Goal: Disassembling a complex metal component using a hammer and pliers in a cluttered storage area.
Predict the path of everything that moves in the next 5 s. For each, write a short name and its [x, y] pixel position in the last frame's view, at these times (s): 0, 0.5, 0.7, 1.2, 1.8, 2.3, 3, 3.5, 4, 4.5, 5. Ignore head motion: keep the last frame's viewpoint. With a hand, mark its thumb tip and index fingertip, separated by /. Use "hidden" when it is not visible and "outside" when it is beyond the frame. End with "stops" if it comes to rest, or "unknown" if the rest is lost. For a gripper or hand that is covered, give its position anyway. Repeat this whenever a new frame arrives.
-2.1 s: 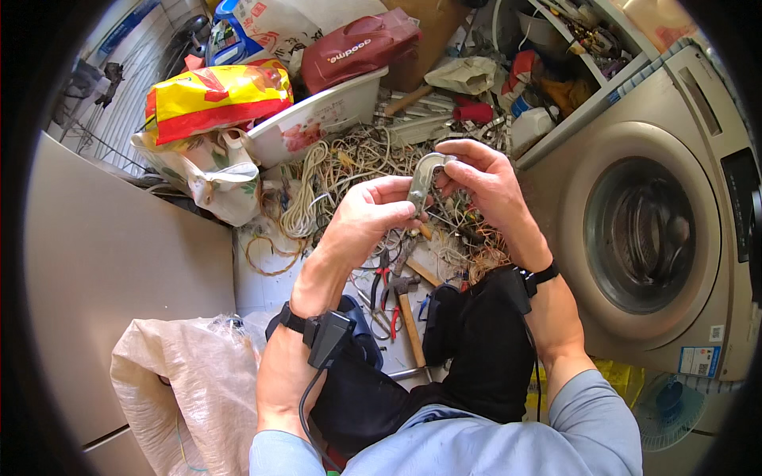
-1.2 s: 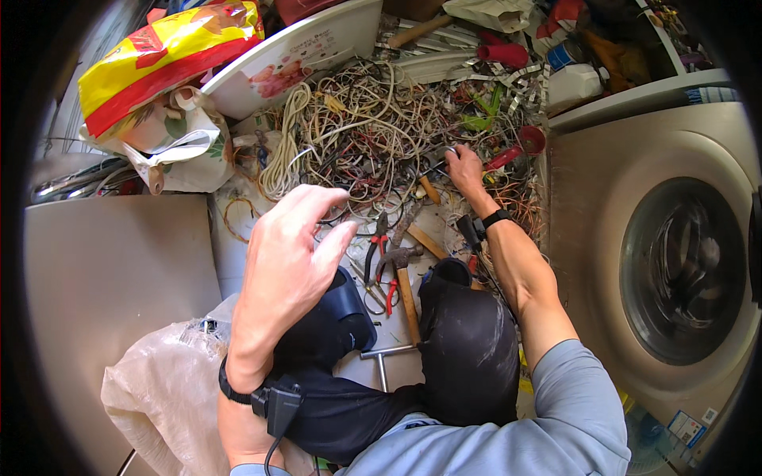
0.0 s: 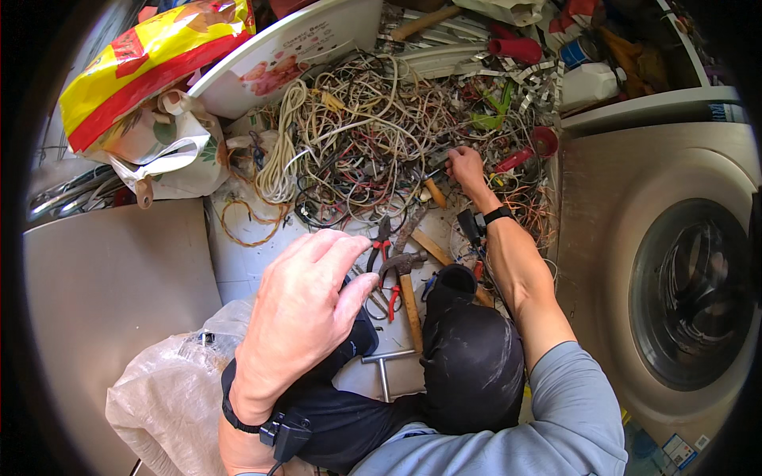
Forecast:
curved metal handle piece: [442, 163] [444, 158] [467, 171] [541, 288] [550, 339] [560, 359] [575, 434] hidden hidden hidden hidden
left hand: [368, 282]/[363, 246] [385, 278]/[379, 246] [420, 252]/[405, 214] [532, 316]/[538, 277] [537, 374]/[555, 345] [531, 386]/[560, 352] [538, 411]/[551, 398] [540, 394]/[548, 382] [556, 394]/[556, 383] [408, 269]/[416, 244] [319, 273]/[311, 253]
right hand: [451, 150]/[449, 158] [467, 142]/[462, 149] [495, 150]/[485, 166] [550, 253]/[522, 279] [565, 304]/[532, 318] [592, 356]/[571, 351] [590, 438]/[587, 428] [644, 420]/[644, 416] [638, 428]/[642, 421] [604, 347]/[609, 338] [478, 234]/[481, 228]

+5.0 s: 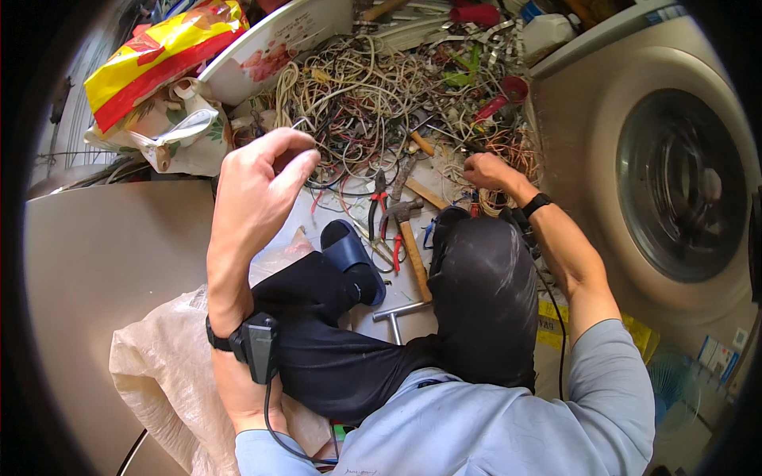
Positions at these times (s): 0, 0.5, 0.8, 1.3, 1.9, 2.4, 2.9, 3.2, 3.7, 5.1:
wooden-handled hammer with blocky head: [425, 194] [415, 185] [427, 173] [466, 167] [472, 186] stops
claw hammer with wooden handle: [411, 245] [411, 245] [411, 245] [411, 245] [411, 245] [409, 233] [429, 233] [420, 231] stops
left hand: [313, 155]/[307, 148] [340, 194]/[337, 167] [344, 193]/[346, 164] [346, 193]/[342, 166] [352, 157]/[345, 135] [328, 169]/[321, 152] [361, 160]/[350, 143] [360, 159]/[350, 136] [351, 146]/[340, 124] [361, 170]/[355, 146]
right hand: [466, 176]/[469, 172] [419, 194]/[423, 187] [431, 184]/[433, 183] [469, 177]/[473, 177] [411, 79]/[420, 73] [401, 246]/[414, 240] [424, 214]/[440, 213] [449, 124]/[460, 117] [501, 121]/[504, 112] [455, 105]/[453, 99]

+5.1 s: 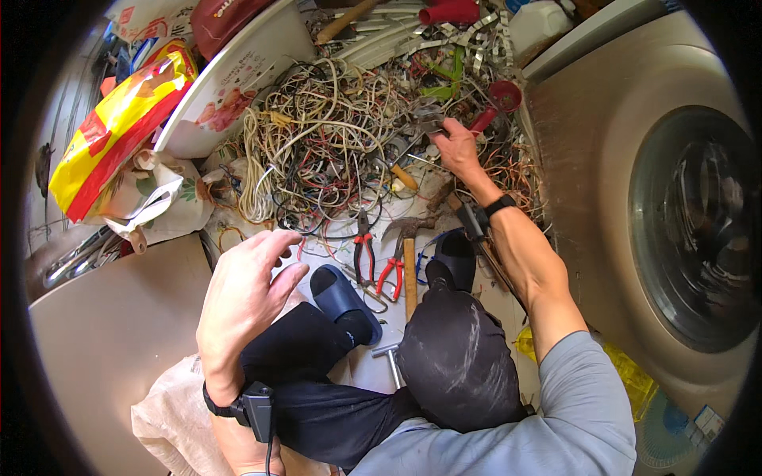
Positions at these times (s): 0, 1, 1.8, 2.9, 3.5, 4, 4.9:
metal spiral auger: [433, 127] [320, 289] [322, 283] [351, 272] [332, 269] [327, 292] [381, 260]
left hand: [305, 269]/[295, 241] [300, 337]/[273, 251] [328, 322]/[314, 266] [320, 308]/[326, 293] [334, 314]/[334, 283] [359, 339]/[359, 302] [366, 328]/[365, 307]
right hand: [434, 130]/[432, 122] [372, 294]/[358, 247] [378, 270]/[347, 234] [383, 289]/[361, 239] [361, 276]/[338, 235] [340, 292]/[320, 267] [369, 284]/[375, 255]

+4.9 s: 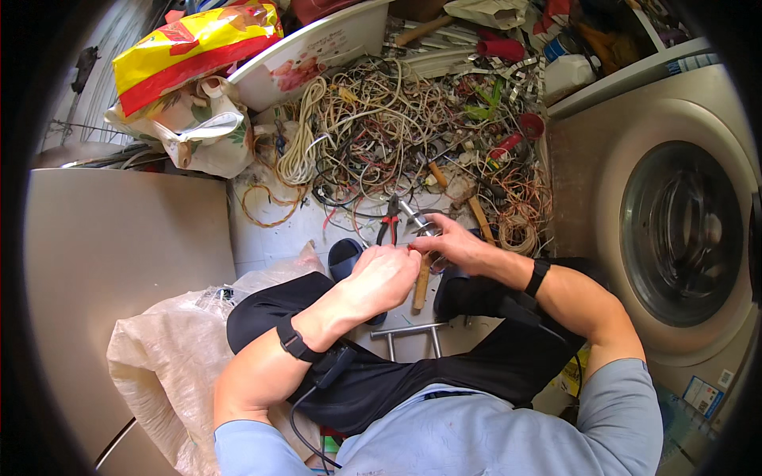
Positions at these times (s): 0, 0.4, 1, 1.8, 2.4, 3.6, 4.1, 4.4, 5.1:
metal spiral auger: [424, 227] [452, 161] [450, 153] [439, 134] [421, 171] [452, 170] [446, 171] [447, 168] [436, 162]
left hand: [406, 280]/[407, 262] [398, 278]/[402, 268] [412, 290]/[416, 276] [407, 251]/[403, 240] [400, 186]/[400, 162] [414, 203]/[399, 185] [412, 203]/[400, 196] [406, 200]/[387, 198] [410, 208]/[384, 193]
right hand: [413, 243]/[415, 225] [445, 173]/[458, 150] [454, 161]/[463, 141] [455, 156]/[449, 132] [461, 177]/[451, 146] [478, 171]/[504, 101] [468, 189]/[491, 102] [468, 190]/[493, 98] [481, 156]/[464, 125]

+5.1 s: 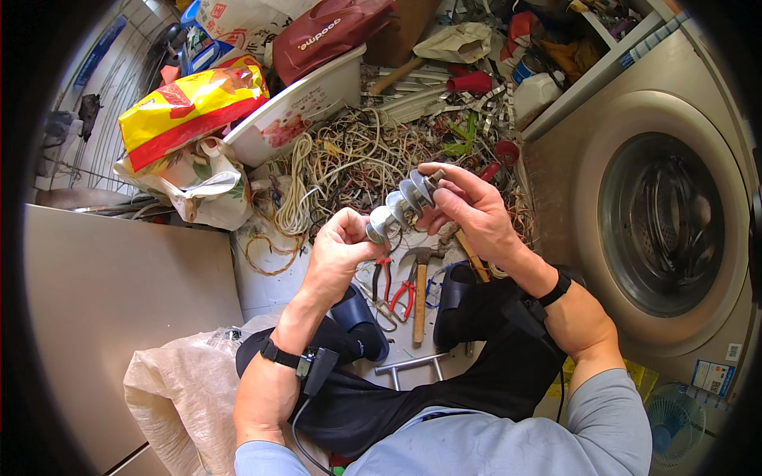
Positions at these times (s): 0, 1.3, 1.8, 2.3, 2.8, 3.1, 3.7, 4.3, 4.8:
metal spiral auger: [401, 206] [402, 234] [409, 234] [400, 229] [394, 228] [393, 225] [404, 226] [407, 226] [414, 211]
left hand: [385, 248]/[361, 237] [400, 279]/[389, 287] [412, 286]/[407, 291] [408, 259]/[403, 247] [396, 244]/[381, 242] [394, 243]/[385, 236] [416, 266]/[409, 270] [415, 278]/[413, 270] [399, 259]/[404, 222]
right hand: [437, 195]/[421, 169] [428, 219]/[415, 197] [433, 228]/[411, 202] [431, 223]/[414, 197] [429, 223]/[418, 194] [428, 220]/[415, 199] [429, 192]/[415, 200] [429, 184]/[412, 189] [447, 170]/[435, 180]

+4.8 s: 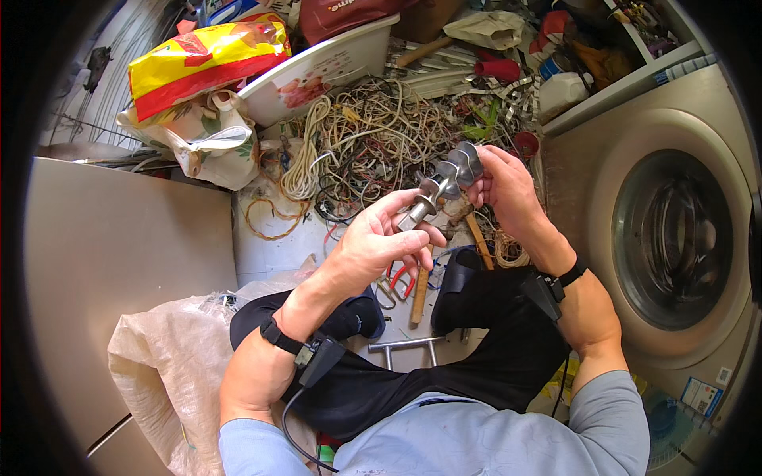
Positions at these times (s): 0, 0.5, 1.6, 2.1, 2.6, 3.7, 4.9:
metal spiral auger: [442, 186] [432, 191] [412, 180] [414, 181] [420, 182] [422, 181] [423, 191]
left hand: [426, 233]/[430, 195] [416, 220]/[414, 196] [355, 171]/[373, 181] [360, 176]/[368, 192] [364, 175]/[374, 201] [382, 179]/[380, 203] [385, 190]/[395, 213]
right hand: [479, 148]/[464, 157] [467, 158]/[457, 170] [471, 156]/[474, 199] [469, 178]/[461, 169] [472, 184]/[465, 171] [466, 176]/[465, 168] [469, 193]/[464, 171]

